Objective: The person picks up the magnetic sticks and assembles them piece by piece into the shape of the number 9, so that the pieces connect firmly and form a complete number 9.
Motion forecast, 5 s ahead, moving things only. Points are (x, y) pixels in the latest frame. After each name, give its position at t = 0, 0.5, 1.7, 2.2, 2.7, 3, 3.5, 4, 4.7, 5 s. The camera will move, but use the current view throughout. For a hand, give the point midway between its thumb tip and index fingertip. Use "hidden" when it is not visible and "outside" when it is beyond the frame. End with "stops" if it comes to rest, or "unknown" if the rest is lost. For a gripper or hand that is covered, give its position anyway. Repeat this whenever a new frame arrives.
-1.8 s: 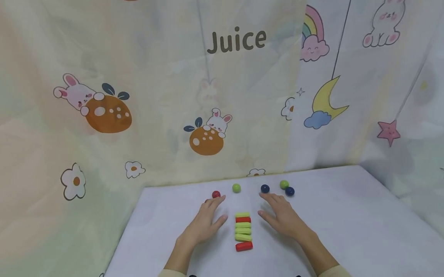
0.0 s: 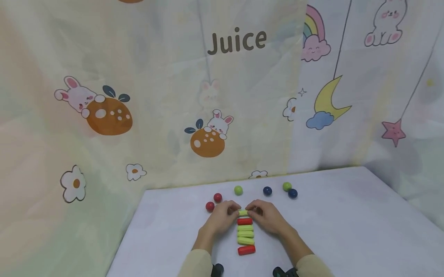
dark blue magnetic ball: (267, 192) (267, 192) (266, 192) (263, 200) (254, 206) (254, 206) (255, 205) stops
left hand: (241, 213) (243, 211) (242, 211) (242, 212) (242, 211) (241, 209) (239, 207) (232, 201) (225, 196) (223, 197)
right hand: (249, 213) (251, 210) (265, 195) (263, 201) (255, 208) (253, 208) (255, 206) stops

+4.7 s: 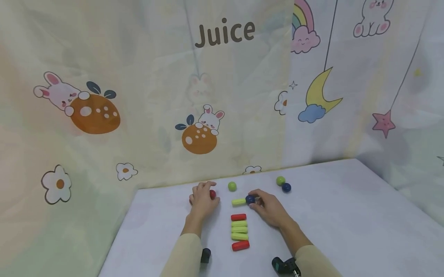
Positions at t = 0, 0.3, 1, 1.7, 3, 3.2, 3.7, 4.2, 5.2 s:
red magnetic ball: (212, 194) (213, 195) (221, 199) (225, 202) hidden hidden hidden (226, 198) (226, 201)
red magnetic stick: (239, 217) (239, 217) (239, 217) (239, 217) (239, 217) (239, 217) (241, 217) (239, 216) (226, 206)
left hand: (218, 193) (216, 194) (225, 201) (229, 203) (241, 210) (244, 214) (246, 215) (241, 219) (231, 208)

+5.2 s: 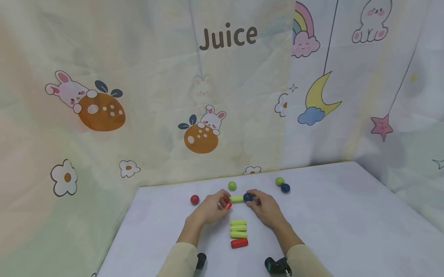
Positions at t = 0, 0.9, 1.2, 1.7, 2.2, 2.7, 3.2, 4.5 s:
left hand: (231, 206) (226, 204) (227, 203) (227, 203) (223, 198) (209, 195) (200, 195) (197, 202)
right hand: (248, 200) (249, 199) (249, 199) (249, 199) (248, 199) (248, 197) (248, 197) (249, 189)

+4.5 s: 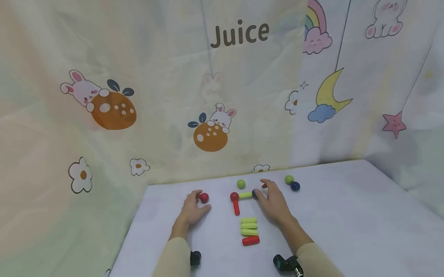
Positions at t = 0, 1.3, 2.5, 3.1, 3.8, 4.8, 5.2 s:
red magnetic ball: (204, 198) (204, 198) (218, 204) (230, 213) (233, 214) (237, 216) (238, 217)
left hand: (207, 200) (209, 197) (221, 205) (230, 215) (232, 217) (236, 205) (237, 205)
right hand: (259, 188) (236, 206) stops

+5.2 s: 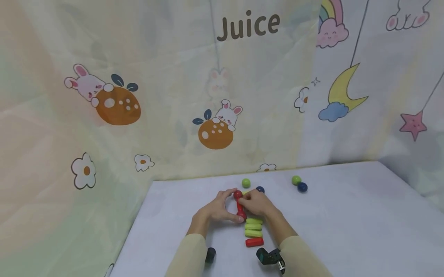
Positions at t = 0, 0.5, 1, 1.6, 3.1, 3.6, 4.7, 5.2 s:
yellow-green magnetic stick: (254, 222) (254, 222) (256, 221) (267, 213) (252, 210) stops
right hand: (242, 206) (250, 211) (258, 223) (267, 217) (253, 213) (256, 211) (291, 192) (279, 197)

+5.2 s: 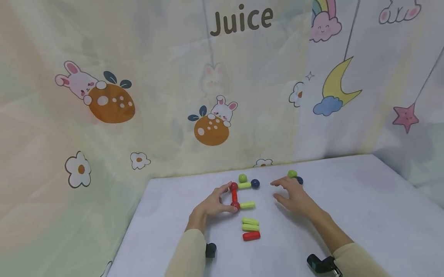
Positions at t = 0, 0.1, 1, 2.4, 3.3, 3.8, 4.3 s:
yellow-green magnetic stick: (250, 222) (250, 222) (248, 222) (270, 209) (263, 203) (259, 198) (258, 199)
left hand: (236, 198) (237, 197) (247, 208) (243, 191) stops
right hand: (275, 192) (271, 195) (253, 223) (269, 212) (264, 206) (260, 199) (259, 200)

